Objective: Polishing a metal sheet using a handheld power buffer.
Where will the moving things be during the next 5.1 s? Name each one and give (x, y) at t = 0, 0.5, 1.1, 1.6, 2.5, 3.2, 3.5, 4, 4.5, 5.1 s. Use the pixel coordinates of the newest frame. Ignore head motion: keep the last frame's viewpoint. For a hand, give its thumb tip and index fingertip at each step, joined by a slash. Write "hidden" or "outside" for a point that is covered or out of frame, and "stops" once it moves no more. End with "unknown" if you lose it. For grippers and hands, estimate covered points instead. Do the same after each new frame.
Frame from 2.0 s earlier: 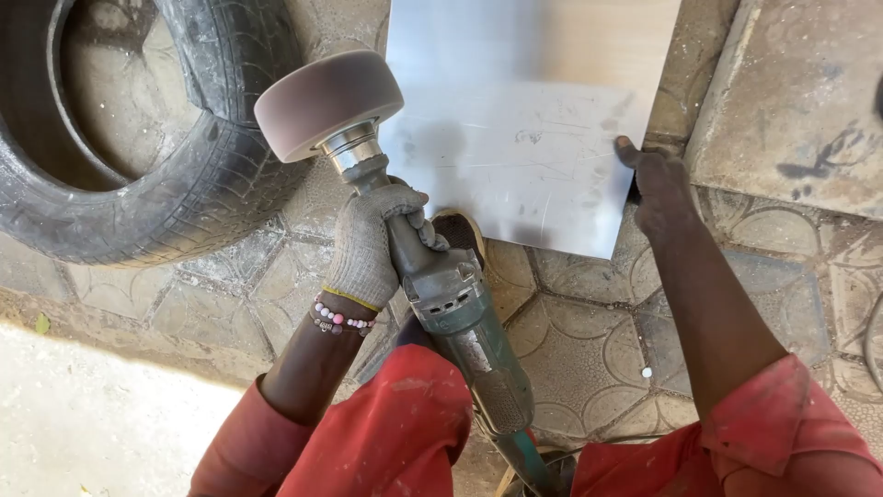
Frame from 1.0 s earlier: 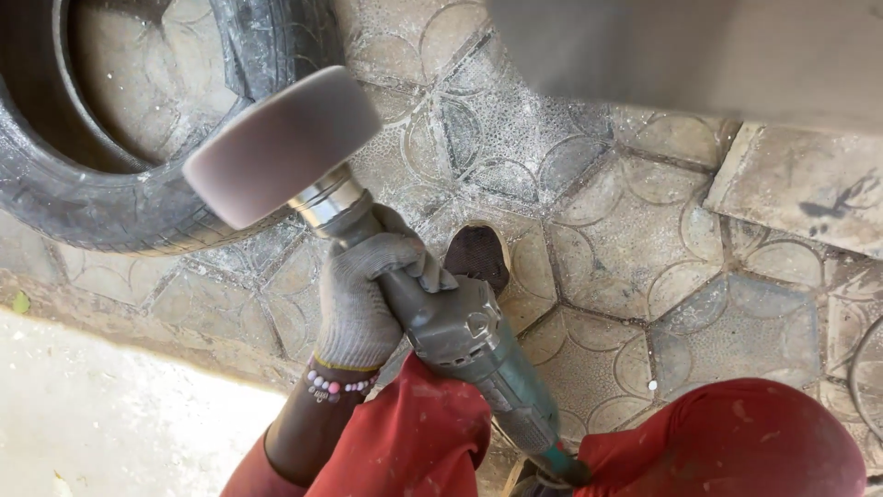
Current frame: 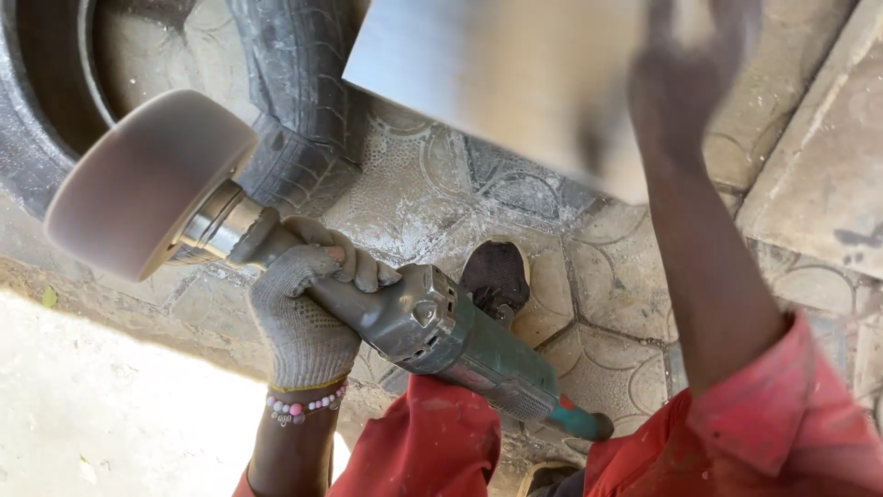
handheld power buffer: (375, 306) (404, 286) (429, 291) (461, 310) (645, 252) (568, 247) (482, 213) (573, 253) (655, 261) (471, 209)
shiny metal sheet: hidden (568, 28) (574, 1) (599, 81) (588, 116) stops
left hand: (334, 255)/(322, 255) (356, 226)/(352, 225) (396, 219)/(384, 218) (428, 233)/(416, 224) (682, 180)/(670, 167) (590, 174)/(582, 174) (486, 149)/(472, 150) (601, 186)/(588, 179) (698, 202)/(687, 195) (467, 147)/(454, 146)

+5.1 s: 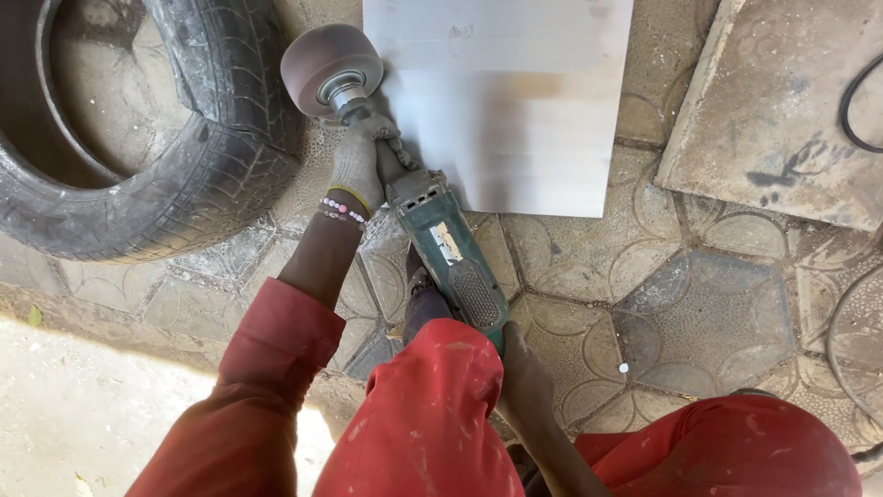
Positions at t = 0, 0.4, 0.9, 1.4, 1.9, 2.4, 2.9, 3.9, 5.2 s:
handheld power buffer: (415, 193) (531, 228) (595, 223) (417, 189) (558, 221) (589, 221) (407, 180) (549, 208) (594, 202)
left hand: (401, 134)/(389, 134) (538, 157)/(531, 152) (621, 159)/(612, 155) (407, 131)/(393, 132) (566, 152)/(558, 147) (614, 157)/(605, 151) (399, 125)/(386, 121) (562, 136)/(556, 134) (615, 136)/(605, 132)
right hand: (488, 365)/(500, 340) (511, 412)/(538, 386) (525, 407)/(556, 389) (491, 369)/(500, 348) (523, 415)/(552, 399) (528, 409)/(562, 387) (477, 357)/(491, 325) (518, 399)/(541, 384) (535, 402)/(558, 392)

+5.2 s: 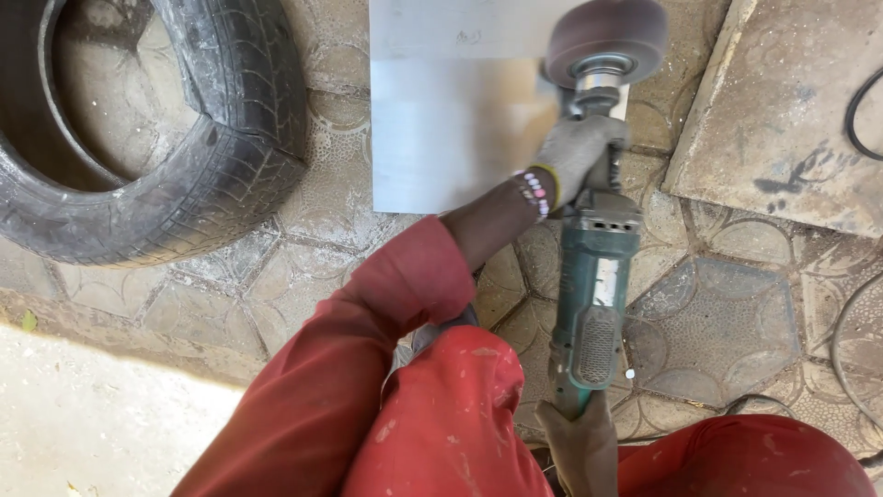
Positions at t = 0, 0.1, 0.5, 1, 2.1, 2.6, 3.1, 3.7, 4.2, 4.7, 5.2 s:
handheld power buffer: (600, 210) (564, 206) (417, 176) (551, 206) (423, 175) (616, 206) (514, 189) (474, 178) (645, 208) (548, 205) (540, 192)
left hand: (623, 145)/(612, 140) (579, 137)/(573, 134) (409, 116)/(395, 117) (563, 133)/(554, 132) (414, 111)/(405, 112) (639, 139)/(630, 131) (519, 119)/(512, 122) (470, 110)/(461, 115) (675, 146)/(674, 152) (567, 121)/(556, 122) (562, 107)/(544, 100)
right hand: (540, 410)/(563, 400) (524, 404)/(546, 388) (477, 357)/(491, 323) (523, 406)/(546, 388) (471, 358)/(488, 328) (545, 405)/(571, 394) (517, 388)/(531, 363) (498, 367)/(526, 338) (553, 406)/(580, 403) (521, 402)/(553, 381) (522, 395)/(543, 395)

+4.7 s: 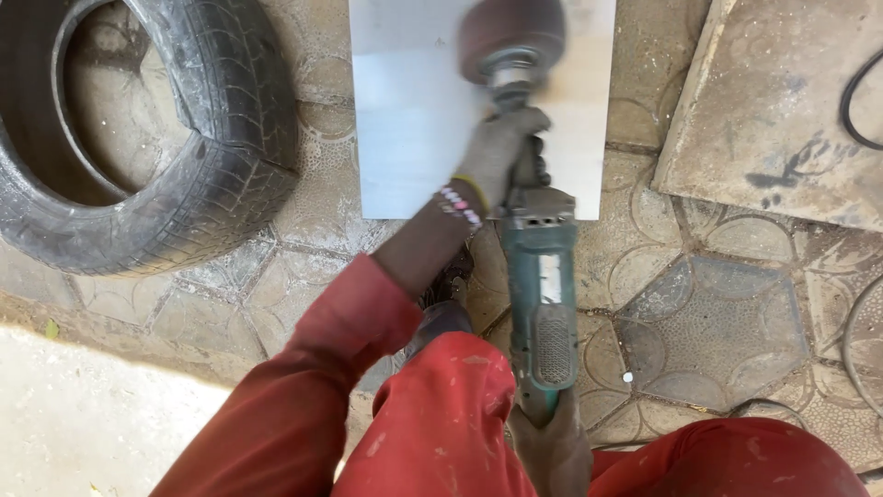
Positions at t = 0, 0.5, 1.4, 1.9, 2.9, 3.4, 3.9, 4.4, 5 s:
handheld power buffer: (535, 210) (526, 197) (488, 188) (431, 177) (489, 183) (444, 177) (615, 189) (451, 171) (506, 174)
left hand: (548, 126)/(539, 127) (540, 113)/(525, 107) (487, 112)/(482, 113) (422, 110)/(417, 113) (487, 110)/(481, 113) (434, 107)/(429, 111) (646, 111)/(641, 112) (444, 101)/(440, 107) (508, 97)/(500, 99)
right hand: (515, 407)/(549, 385) (516, 399)/(538, 399) (512, 387)/(528, 365) (487, 370)/(503, 354) (513, 384)/(531, 362) (487, 370)/(508, 352) (555, 398)/(581, 395) (498, 376)/(513, 354) (521, 385)/(541, 364)

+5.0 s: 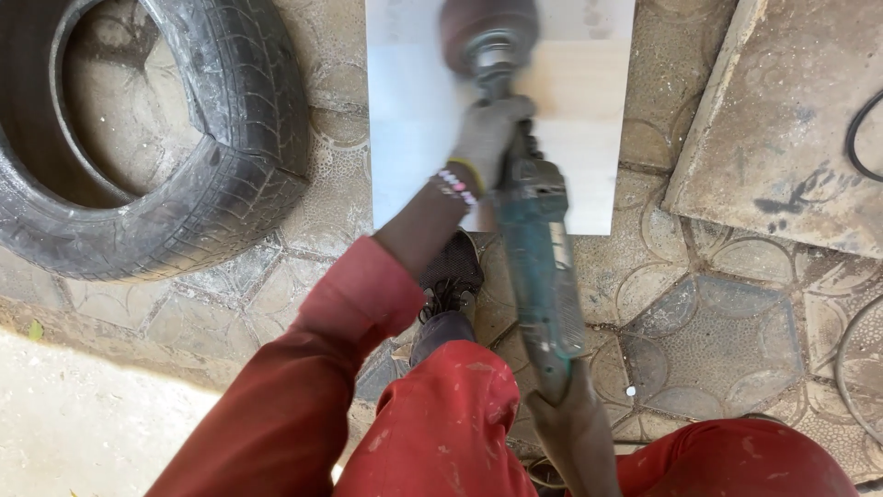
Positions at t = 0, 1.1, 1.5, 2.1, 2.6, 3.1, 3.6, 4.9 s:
handheld power buffer: (527, 185) (416, 170) (575, 201) (601, 188) (597, 190) (526, 185) (421, 166) (432, 156)
left hand: (533, 109)/(524, 110) (404, 106)/(401, 112) (601, 124)/(593, 125) (655, 102)/(641, 101) (631, 112)/(622, 106) (535, 106)/(529, 109) (409, 99)/(406, 103) (426, 90)/(418, 98)
right hand: (535, 396)/(553, 374) (476, 354)/(493, 344) (535, 406)/(551, 390) (520, 374)/(547, 385) (539, 378)/(562, 373) (513, 368)/(535, 362) (474, 343)/(489, 330) (479, 339)/(492, 327)

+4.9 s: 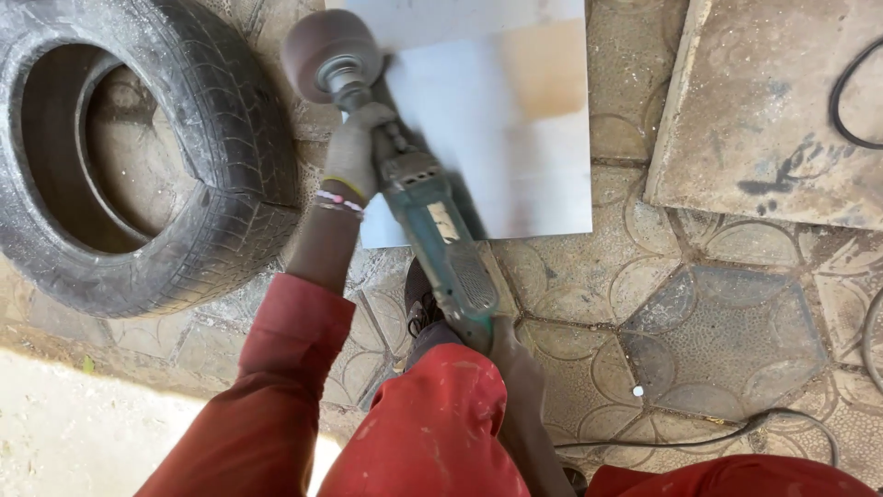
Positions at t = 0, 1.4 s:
handheld power buffer: (410, 177) (434, 175)
left hand: (396, 117)/(390, 125) (420, 109)/(411, 117)
right hand: (475, 349)/(489, 336) (495, 358)/(508, 350)

